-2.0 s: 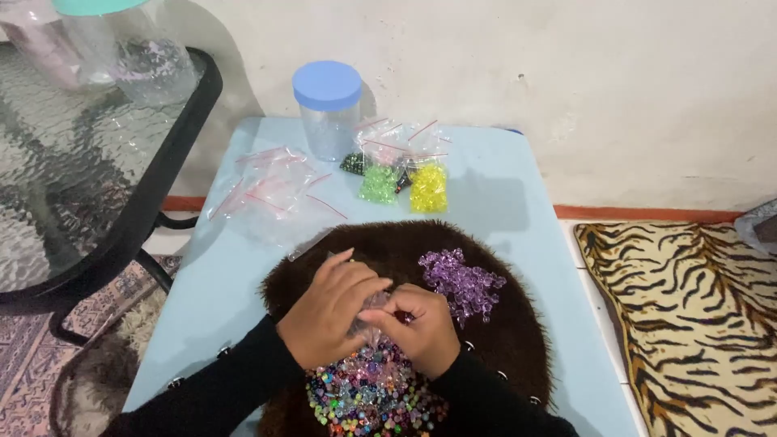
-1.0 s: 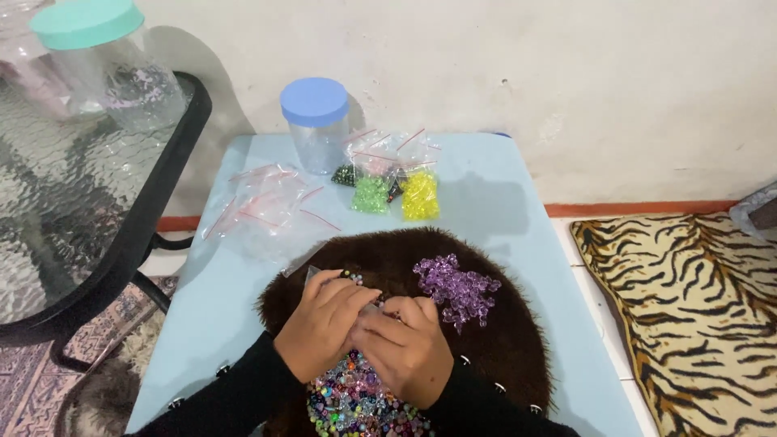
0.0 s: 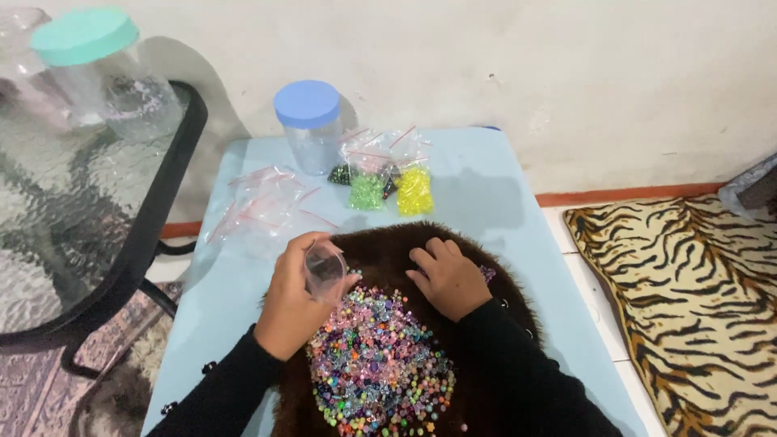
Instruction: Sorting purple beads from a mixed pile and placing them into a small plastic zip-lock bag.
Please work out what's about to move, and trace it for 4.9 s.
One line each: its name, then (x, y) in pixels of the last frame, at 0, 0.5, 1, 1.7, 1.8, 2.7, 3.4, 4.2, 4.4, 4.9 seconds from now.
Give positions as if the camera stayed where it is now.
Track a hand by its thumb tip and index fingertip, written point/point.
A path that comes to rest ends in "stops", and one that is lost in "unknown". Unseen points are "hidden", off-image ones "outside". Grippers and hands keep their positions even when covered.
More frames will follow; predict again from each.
small clear zip-lock bag: (325, 271) (420, 230) (460, 276) (454, 271) (455, 270) (391, 236) (397, 237) (452, 270) (451, 273) (446, 266)
bunch of purple beads: (484, 276) (444, 288) (493, 244) (470, 254) (466, 258) (431, 278) (447, 290) (478, 239) (474, 240) (449, 264)
left hand: (358, 280)/(327, 240) (441, 235)/(421, 204) (471, 291)/(461, 252) (470, 283)/(457, 253) (470, 282)/(458, 254) (415, 226)/(396, 211) (420, 227)/(404, 213) (473, 284)/(466, 253) (471, 290)/(463, 260) (467, 279)/(457, 250)
right hand: (410, 273)/(416, 263) (429, 241)/(439, 250) (513, 216)/(501, 224) (481, 224)/(487, 246) (480, 225)/(487, 248) (416, 290)/(419, 269) (437, 315)/(431, 278) (490, 224)/(483, 217) (483, 227)/(483, 219) (461, 238)/(473, 243)

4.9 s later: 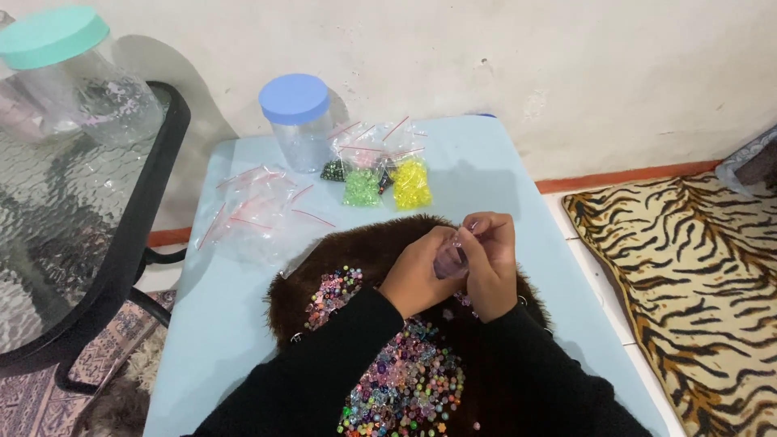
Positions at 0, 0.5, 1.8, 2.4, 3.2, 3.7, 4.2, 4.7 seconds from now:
small clear zip-lock bag: (449, 260) (447, 250) (385, 229) (441, 247) (427, 235) stops
bunch of purple beads: (453, 257) (446, 253) (403, 256) (437, 255) (424, 241) stops
left hand: (473, 272)/(461, 242) (470, 260)/(455, 235) (401, 209)/(377, 197) (467, 256)/(455, 229) (452, 244)/(432, 221) stops
right hand: (465, 229)/(478, 235) (466, 236)/(472, 256) (419, 316)/(406, 312) (457, 243)/(455, 226) (488, 271)/(472, 267) (448, 307)/(444, 280) (469, 296)/(473, 291) (496, 264)/(506, 267)

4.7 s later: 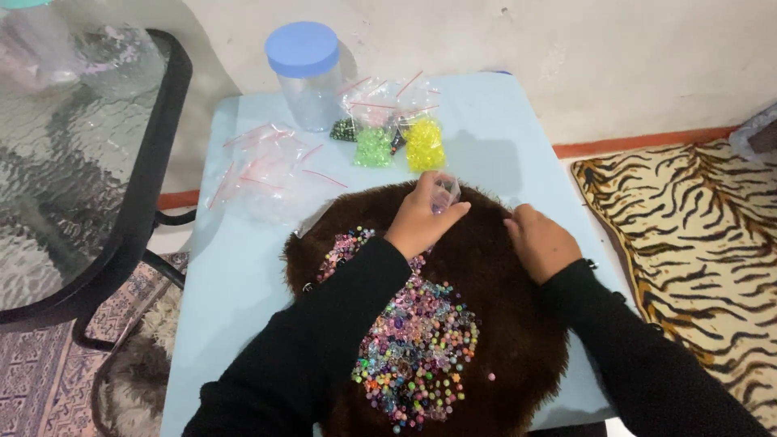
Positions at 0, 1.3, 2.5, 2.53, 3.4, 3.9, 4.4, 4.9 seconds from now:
small clear zip-lock bag: (443, 195) (447, 204) (449, 206) (450, 206) (414, 212) (436, 203) (425, 196) (422, 215)
bunch of purple beads: (439, 204) (459, 200) (449, 212) (450, 211) (422, 227) (434, 209) (424, 196) (422, 210)
left hand: (467, 202)/(447, 180) (475, 220)/(462, 182) (489, 217)/(469, 192) (487, 214)/(467, 188) (449, 179)/(429, 162) (473, 207)/(458, 176) (447, 200)/(426, 116) (368, 249)/(368, 216)
right hand: (508, 224)/(517, 227) (485, 162)/(485, 171) (498, 154)/(465, 164) (496, 156)/(465, 165) (435, 247)/(433, 253) (476, 185)/(467, 166) (453, 183)/(452, 180) (446, 186)/(446, 165)

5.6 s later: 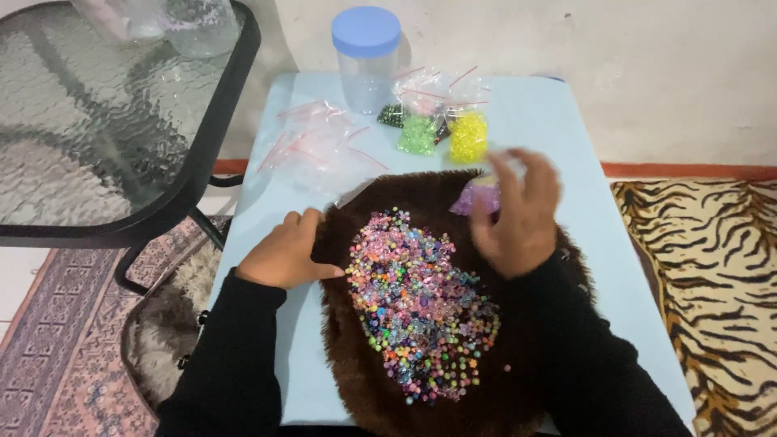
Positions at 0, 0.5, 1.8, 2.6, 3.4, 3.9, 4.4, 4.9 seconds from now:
small clear zip-lock bag: (477, 198) (477, 198) (477, 198) (477, 198) (489, 225) (481, 200) (475, 206) (484, 199)
bunch of purple beads: (475, 199) (475, 199) (475, 199) (475, 199) (481, 217) (476, 203) (470, 207) (480, 205)
left hand: (336, 272)/(318, 224) (336, 268)/(349, 234) (374, 263)/(383, 262) (382, 285)/(389, 263) (392, 280)/(404, 275) (400, 277)/(411, 261) (416, 322)/(426, 284) (409, 272)/(418, 263)
right hand: (482, 193)/(487, 157) (366, 294)/(368, 289) (425, 294)/(423, 279) (445, 245)/(425, 228) (537, 258)/(513, 247) (502, 204)/(502, 191) (478, 212)/(491, 211) (503, 190)/(504, 169)

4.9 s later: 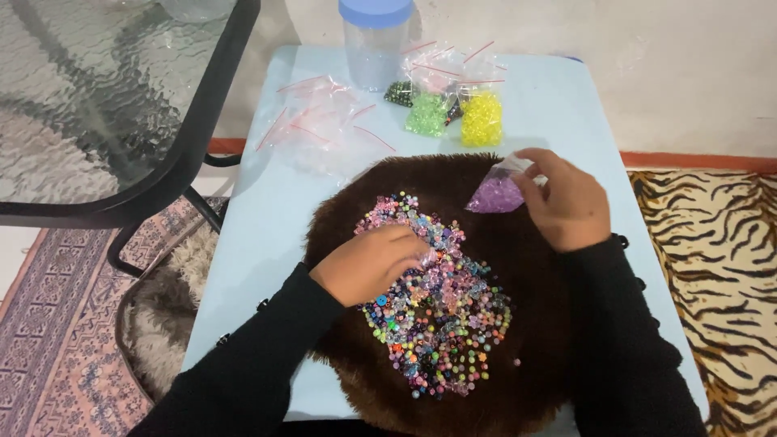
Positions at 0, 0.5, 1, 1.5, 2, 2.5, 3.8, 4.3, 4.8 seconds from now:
small clear zip-lock bag: (501, 187) (495, 199) (510, 210) (510, 210) (501, 212) (527, 180) (432, 237) (428, 235) (424, 229)
bunch of purple beads: (495, 194) (491, 202) (504, 208) (504, 208) (500, 212) (522, 184) (432, 236) (428, 235) (424, 225)
left hand: (419, 263)/(427, 253) (395, 236)/(423, 213) (380, 221)/(387, 205) (361, 234)/(377, 220) (383, 241)/(412, 235) (411, 264)/(418, 249) (414, 232)/(419, 229) (406, 226)/(409, 226) (417, 245)/(416, 243)
right hand: (519, 179)/(521, 156) (504, 193)/(493, 178) (433, 252)/(421, 212) (473, 275)/(441, 293) (487, 211)/(467, 189) (543, 158)/(555, 179) (452, 235)/(458, 229) (444, 229)/(450, 228) (422, 239)/(427, 235)

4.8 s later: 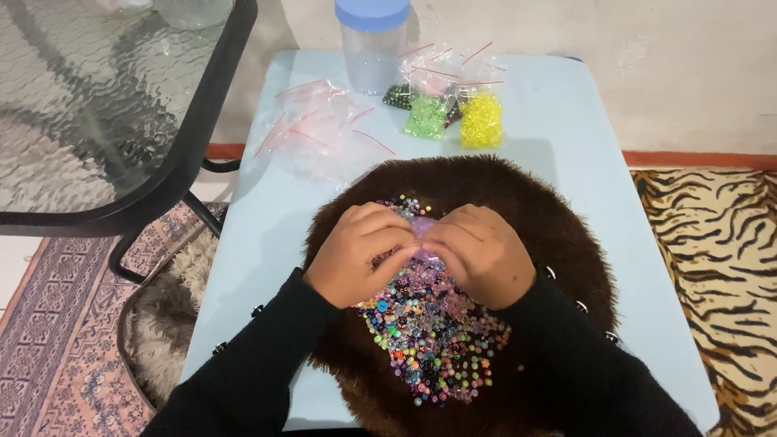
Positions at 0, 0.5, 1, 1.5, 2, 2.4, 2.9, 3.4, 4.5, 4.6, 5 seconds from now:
small clear zip-lock bag: (422, 233) (422, 232) (422, 236) (424, 235) (419, 235) (420, 229) (455, 123) stops
bunch of purple beads: (422, 228) (422, 228) (423, 237) (424, 235) (418, 229) (420, 229) (451, 135) stops
small translucent pink bead: hidden hidden hidden hidden hidden hidden hidden hidden hidden (457, 181) (487, 191)
left hand: (416, 249)/(415, 247) (409, 247)/(406, 260) (411, 237)/(405, 226) (409, 229)/(407, 236) (414, 241)/(413, 247) (404, 232)/(400, 223) (345, 186)/(352, 186) (358, 208)/(357, 203) (377, 228)/(390, 224) (375, 229)/(390, 222) (371, 222)/(390, 210)
right hand: (422, 243)/(426, 239) (424, 244)/(431, 248) (435, 229)/(441, 221) (439, 225)/(446, 227) (427, 242)/(433, 241) (441, 219)/(451, 221) (489, 93)/(494, 84) (370, 140)/(379, 127) (422, 229)/(414, 219) (465, 192)/(460, 176) (438, 253)/(419, 247)

